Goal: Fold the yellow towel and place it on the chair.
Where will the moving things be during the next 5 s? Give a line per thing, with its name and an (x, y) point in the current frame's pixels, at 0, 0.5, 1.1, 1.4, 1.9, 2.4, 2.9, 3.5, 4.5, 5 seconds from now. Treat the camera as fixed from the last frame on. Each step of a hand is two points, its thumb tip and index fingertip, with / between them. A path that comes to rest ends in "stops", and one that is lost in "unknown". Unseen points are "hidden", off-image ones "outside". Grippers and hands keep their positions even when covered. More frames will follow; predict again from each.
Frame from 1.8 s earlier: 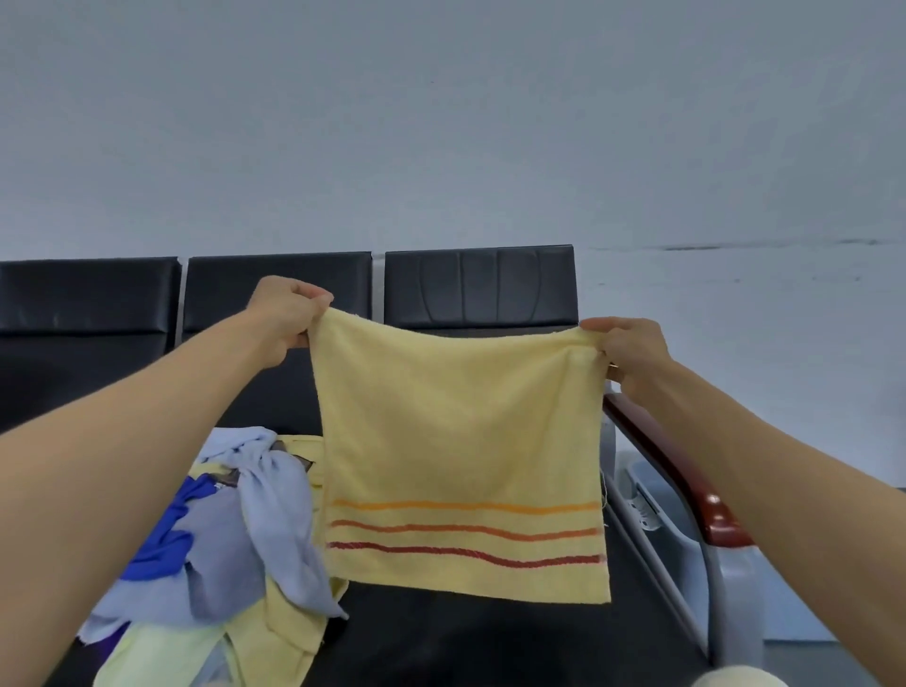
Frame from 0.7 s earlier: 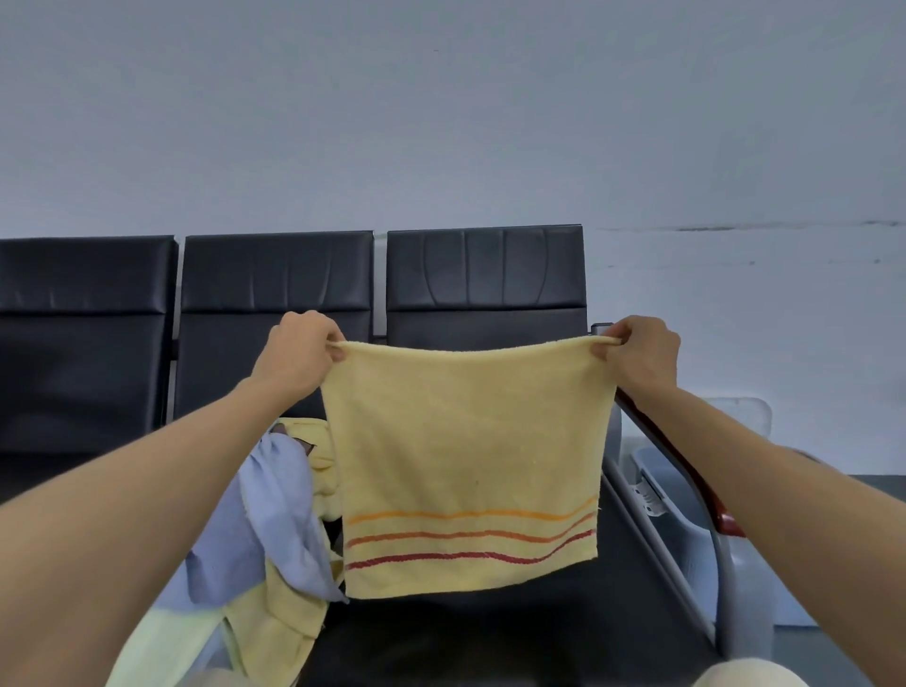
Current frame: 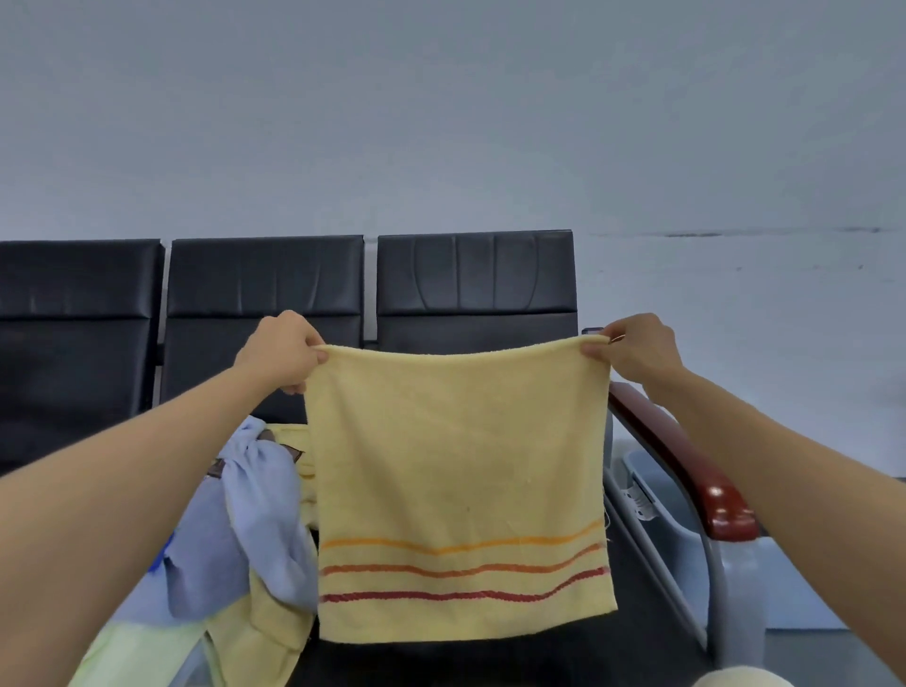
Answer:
yellow striped towel: (462, 489) (457, 533) (461, 560) (459, 569) (464, 566) (479, 563) (474, 589) (524, 587) (522, 585) (450, 503)
left hand: (321, 348)/(324, 354) (358, 454)/(361, 455) (360, 559)/(360, 563) (365, 569)/(357, 594) (370, 569)/(336, 554) (377, 559)/(375, 564) (377, 562)/(373, 577) (500, 531)/(508, 531) (470, 534)/(486, 535) (430, 495)/(411, 518)
right hand: (586, 345)/(591, 347) (559, 460)/(551, 460) (564, 550)/(557, 530) (567, 583)/(569, 578) (546, 537)/(550, 547) (578, 559)/(578, 558) (566, 548)/(570, 572) (572, 555)/(565, 564) (536, 539)/(554, 541) (465, 461)/(454, 460)

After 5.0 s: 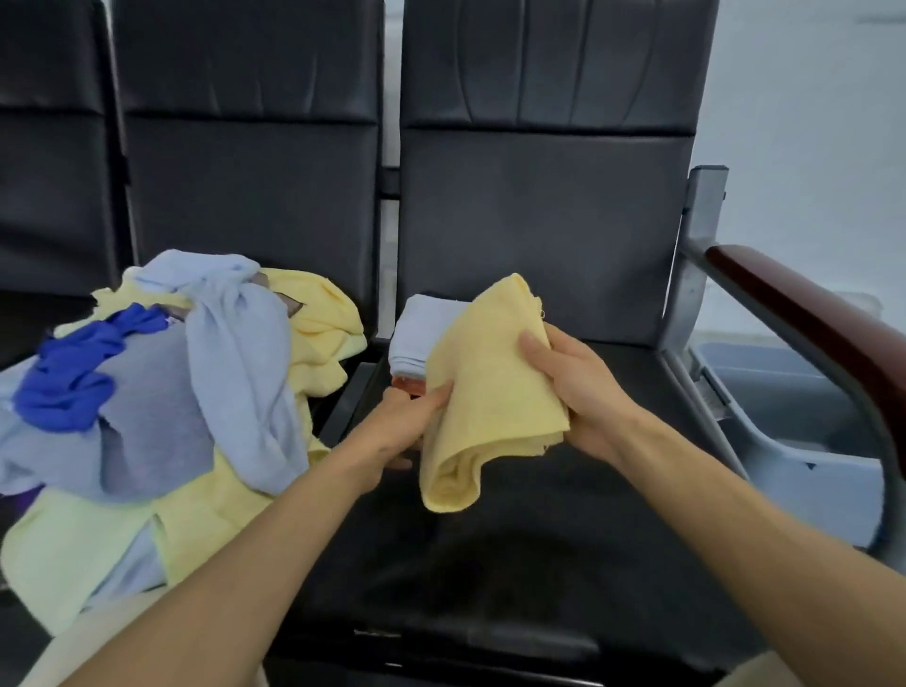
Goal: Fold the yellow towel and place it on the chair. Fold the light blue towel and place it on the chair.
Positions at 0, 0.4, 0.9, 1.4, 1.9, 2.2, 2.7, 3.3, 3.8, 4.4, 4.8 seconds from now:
yellow striped towel: (490, 388) (466, 353) (457, 306) (439, 316) (441, 320) (441, 320) (441, 320) (441, 320) (441, 320) (441, 320) hidden
light blue towel: (238, 365) (238, 365) (238, 365) (238, 365) (238, 365) (228, 353) (246, 349) (279, 413) (264, 414) (313, 379) (394, 353)
left hand: (463, 375)/(435, 399) (418, 329)/(411, 317) (424, 288)/(419, 289) (393, 328)/(403, 309) (146, 356)/(172, 335) (162, 370)/(185, 350) (179, 340)/(189, 345) (239, 405)/(271, 374) (220, 356)/(227, 390) (235, 348)/(256, 350) (320, 139)/(335, 145)
right hand: (521, 333)/(502, 329) (521, 324)/(506, 310) (498, 292)/(496, 284) (482, 344)/(480, 317) (266, 336)/(276, 329) (204, 367)/(234, 373) (260, 311)/(245, 334) (321, 348)/(324, 362) (295, 355)/(293, 370) (341, 243)/(337, 261) (471, 85)/(448, 75)

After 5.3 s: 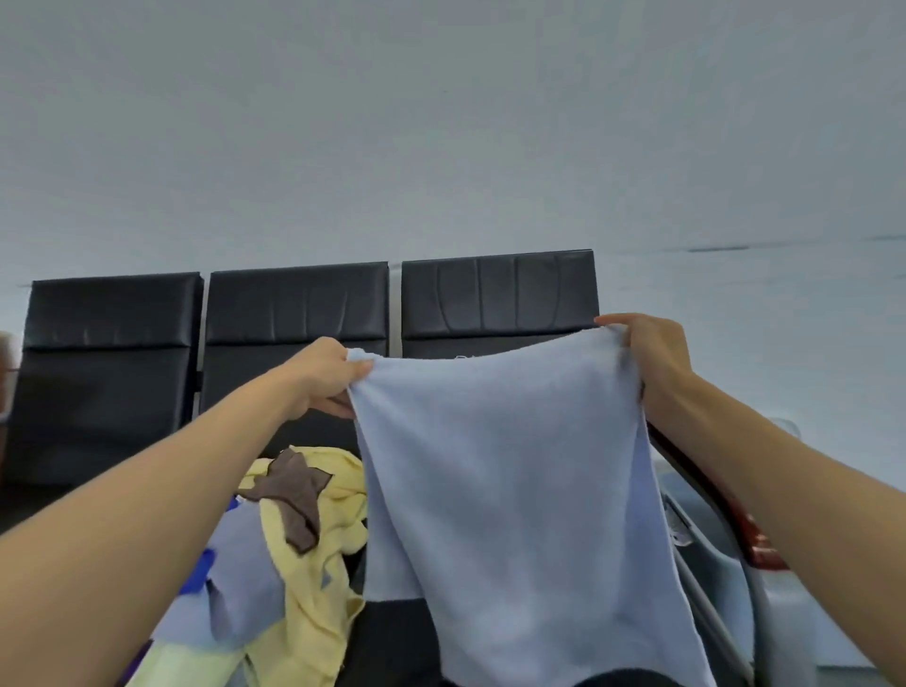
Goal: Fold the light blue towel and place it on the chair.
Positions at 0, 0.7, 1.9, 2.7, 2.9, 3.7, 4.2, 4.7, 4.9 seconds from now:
light blue towel: (517, 503) (490, 516) (491, 510) (487, 499) (485, 524) (486, 592) (486, 599) stops
left hand: (371, 360)/(368, 376) (364, 365)/(362, 362) (365, 380)/(357, 377) (349, 343)/(345, 347) (356, 367)/(355, 369) (401, 557)/(398, 554) (385, 634)/(384, 629) (383, 592)/(375, 595) (395, 600)/(362, 587)
right hand: (615, 333)/(595, 321) (643, 348)/(622, 340) (608, 371)/(605, 374) (622, 330)/(633, 359) (604, 353)/(626, 386) (585, 511)/(583, 518) (599, 605)/(593, 581) (585, 596)/(609, 588) (579, 606)/(601, 601)

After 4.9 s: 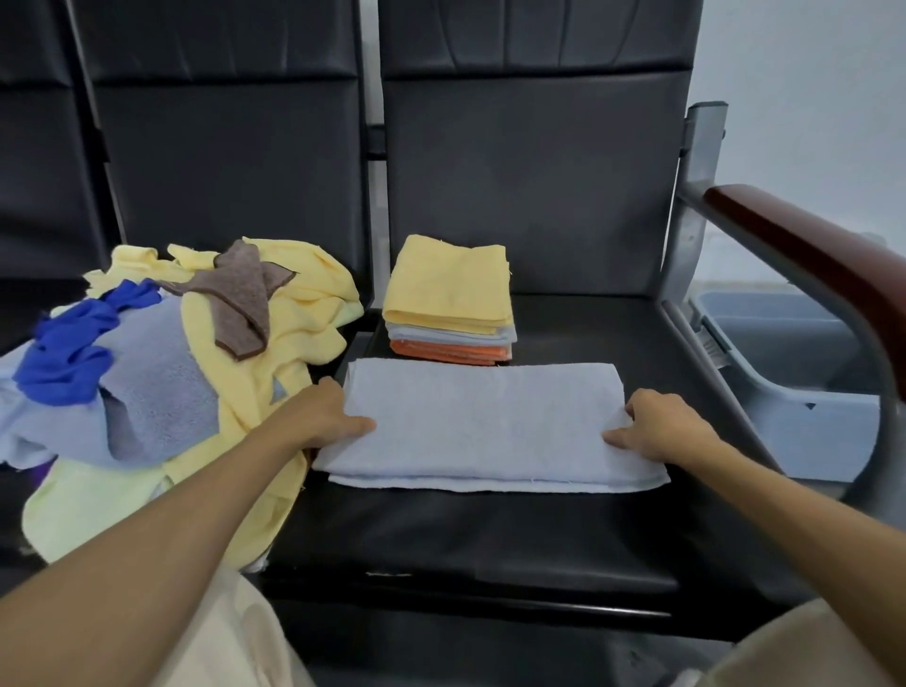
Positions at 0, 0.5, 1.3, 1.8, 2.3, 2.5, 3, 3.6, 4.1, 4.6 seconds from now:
light blue towel: (488, 425) (510, 437) (580, 447) (575, 442) (564, 434) (533, 418) (478, 294) (452, 277) (442, 264) (450, 270)
left hand: (374, 418)/(334, 401) (389, 390)/(393, 388) (611, 379)/(607, 392) (555, 410)/(574, 413) (506, 407)/(505, 399) (484, 378)/(465, 372) (426, 287)/(428, 288) (416, 254)/(406, 262) (381, 276)/(370, 257) (201, 333)/(215, 313)
right hand: (604, 433)/(633, 430) (617, 448)/(624, 451) (633, 421)/(615, 429) (642, 362)/(623, 418) (595, 376)/(611, 386) (559, 331)/(553, 351) (531, 226)/(508, 231) (495, 256)/(486, 261) (491, 261)/(473, 236) (278, 291)/(287, 294)

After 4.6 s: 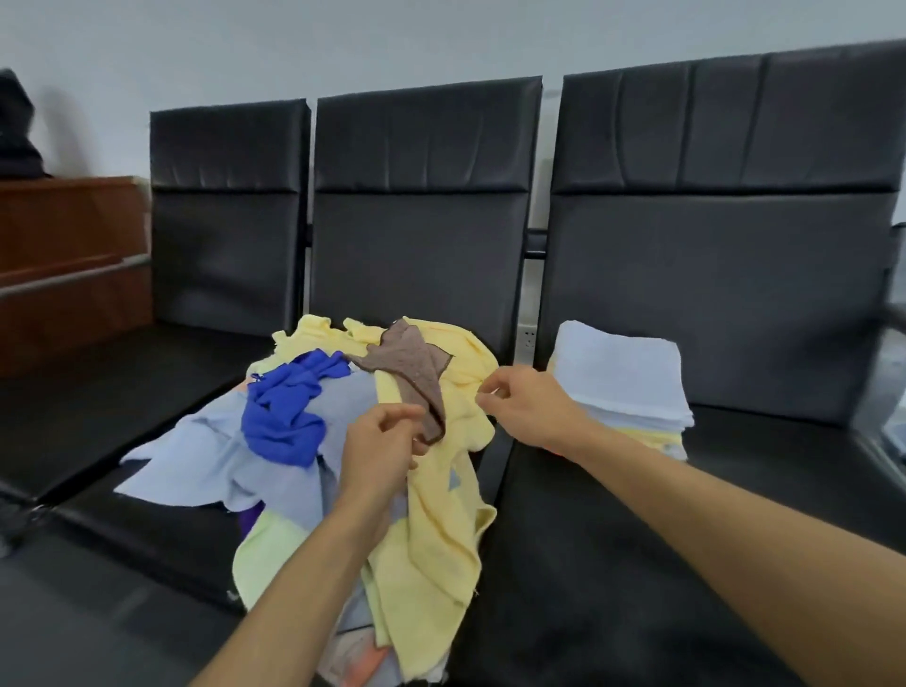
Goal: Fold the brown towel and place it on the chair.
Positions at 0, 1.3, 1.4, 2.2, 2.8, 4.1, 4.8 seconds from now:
brown towel: (408, 368) (638, 525) (642, 554) (663, 554) (621, 424) (667, 589) (669, 579)
left hand: (413, 421)/(427, 405) (650, 471)/(665, 456) (668, 481)/(687, 475) (575, 483)/(588, 485) (584, 365)/(598, 353) (591, 478)/(593, 478) (577, 497)/(570, 482)
right hand: (476, 388)/(476, 389) (711, 460)/(698, 464) (732, 490)/(719, 479) (834, 514)/(812, 501) (860, 401)/(841, 383) (811, 576)/(823, 595) (839, 575)/(851, 586)

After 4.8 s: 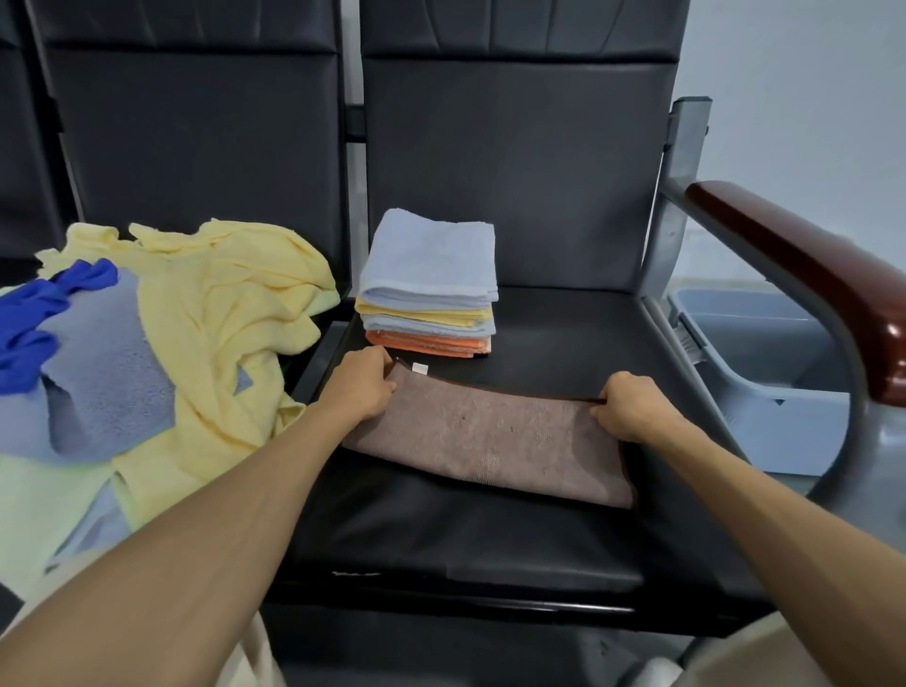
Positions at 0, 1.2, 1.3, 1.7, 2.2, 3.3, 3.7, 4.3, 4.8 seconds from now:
brown towel: (491, 439) (455, 468) (458, 468) (501, 472) (530, 485) (481, 346) (451, 381) (444, 224) (431, 244)
left hand: (393, 380)/(389, 368) (338, 410)/(335, 407) (344, 408)/(342, 406) (449, 378)/(461, 373) (558, 457)/(557, 437) (423, 336)/(445, 339) (412, 342)/(410, 331) (421, 233)/(420, 211) (407, 255)/(398, 230)
right hand: (599, 406)/(607, 412) (539, 413)/(561, 442) (544, 434)/(552, 446) (578, 459)/(568, 463) (572, 464)/(559, 469) (528, 302)/(510, 288) (468, 390)/(483, 360) (477, 247)/(499, 198) (464, 259)/(480, 230)

